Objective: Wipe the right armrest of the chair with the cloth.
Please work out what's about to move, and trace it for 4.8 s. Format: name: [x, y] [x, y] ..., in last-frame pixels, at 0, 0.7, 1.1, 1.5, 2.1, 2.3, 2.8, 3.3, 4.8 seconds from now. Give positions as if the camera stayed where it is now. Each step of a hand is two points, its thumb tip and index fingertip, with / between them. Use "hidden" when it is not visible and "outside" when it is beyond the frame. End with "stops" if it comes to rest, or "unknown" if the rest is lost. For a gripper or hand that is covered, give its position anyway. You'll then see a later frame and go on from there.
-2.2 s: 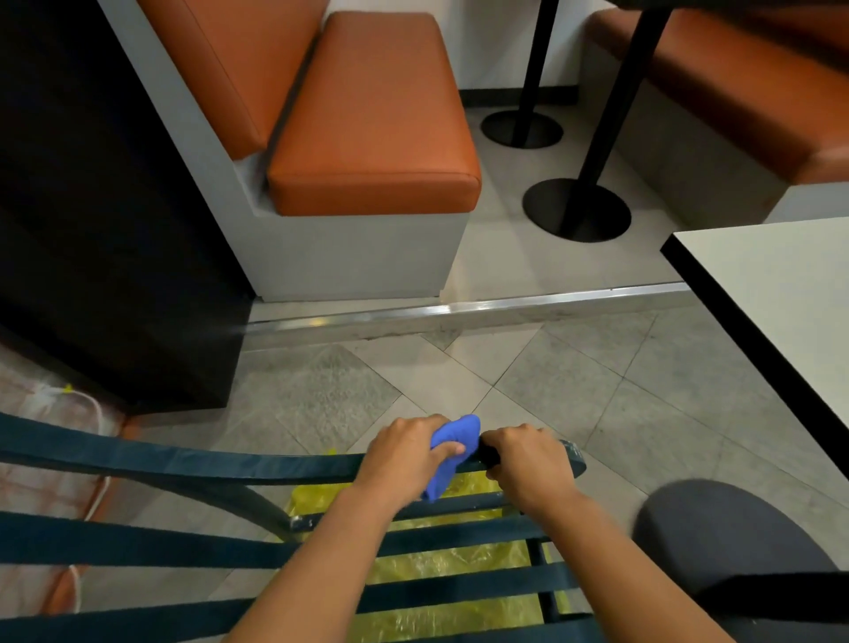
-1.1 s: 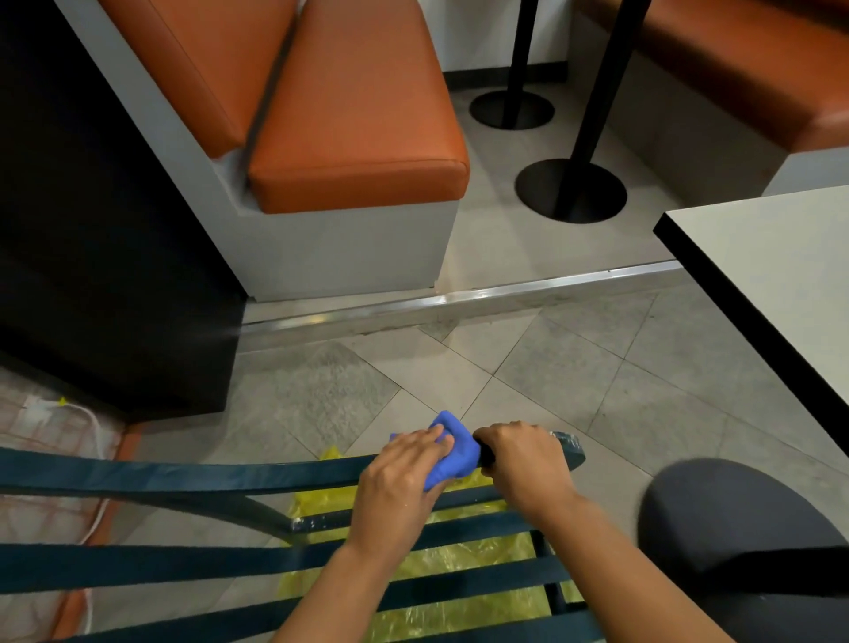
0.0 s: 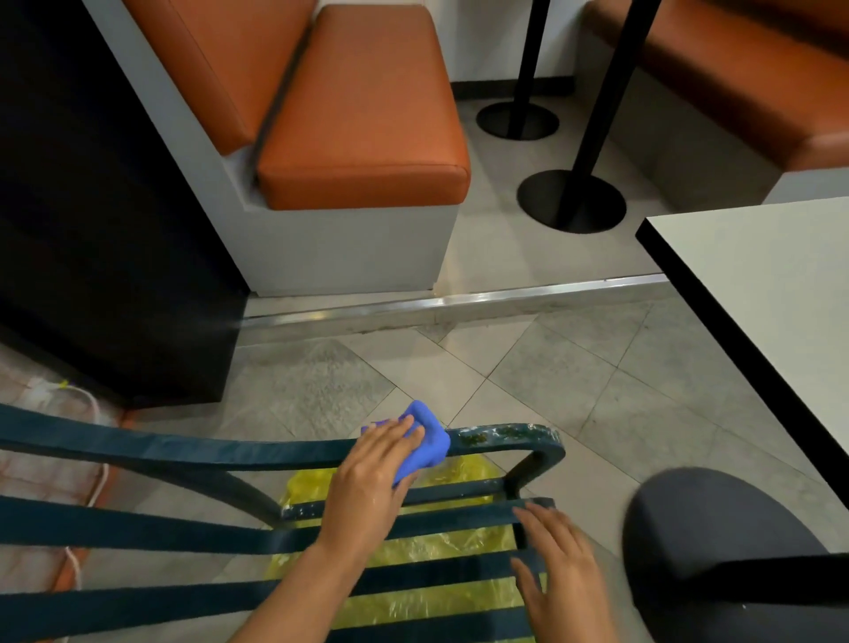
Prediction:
blue cloth: [421, 440] [436, 441] [457, 430] [444, 438] [475, 430] [467, 434] [437, 428] [460, 434] [490, 427]
left hand: [418, 483]/[419, 430] [445, 462]/[443, 403] [410, 463]/[410, 422] [399, 463]/[404, 429] [408, 448]/[410, 416] [405, 448]/[406, 417] [408, 447]/[407, 415] [407, 449]/[407, 417] [439, 450]/[435, 421]
right hand: [504, 605]/[504, 522] [446, 466]/[451, 447] [439, 494]/[420, 434] [411, 488]/[407, 440] [450, 454]/[441, 424] [459, 453]/[446, 423] [441, 423]/[429, 404] [457, 465]/[443, 434] [486, 451]/[475, 422]

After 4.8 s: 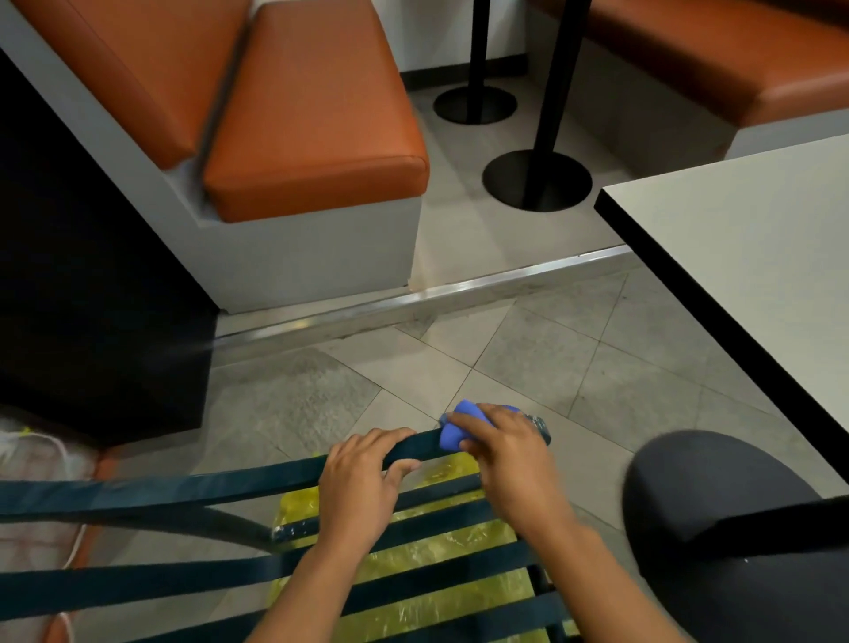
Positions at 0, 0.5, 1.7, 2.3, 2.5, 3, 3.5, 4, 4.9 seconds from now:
blue cloth: [470, 423] [465, 419] [484, 417] [497, 408] [505, 403] [526, 404] [546, 418] [484, 411] [460, 418]
left hand: [419, 454]/[412, 423] [420, 449]/[411, 417] [453, 444]/[446, 411] [454, 443]/[448, 414] [456, 442]/[449, 414] [456, 443]/[449, 414] [456, 445]/[450, 415] [449, 448]/[444, 422] [423, 469]/[415, 441]
right hand: [468, 448]/[453, 420] [456, 446]/[445, 418] [480, 426]/[471, 394] [500, 414]/[489, 394] [511, 405]/[500, 388] [535, 402]/[520, 395] [553, 405]/[534, 410] [471, 424]/[467, 408] [451, 442]/[441, 417]

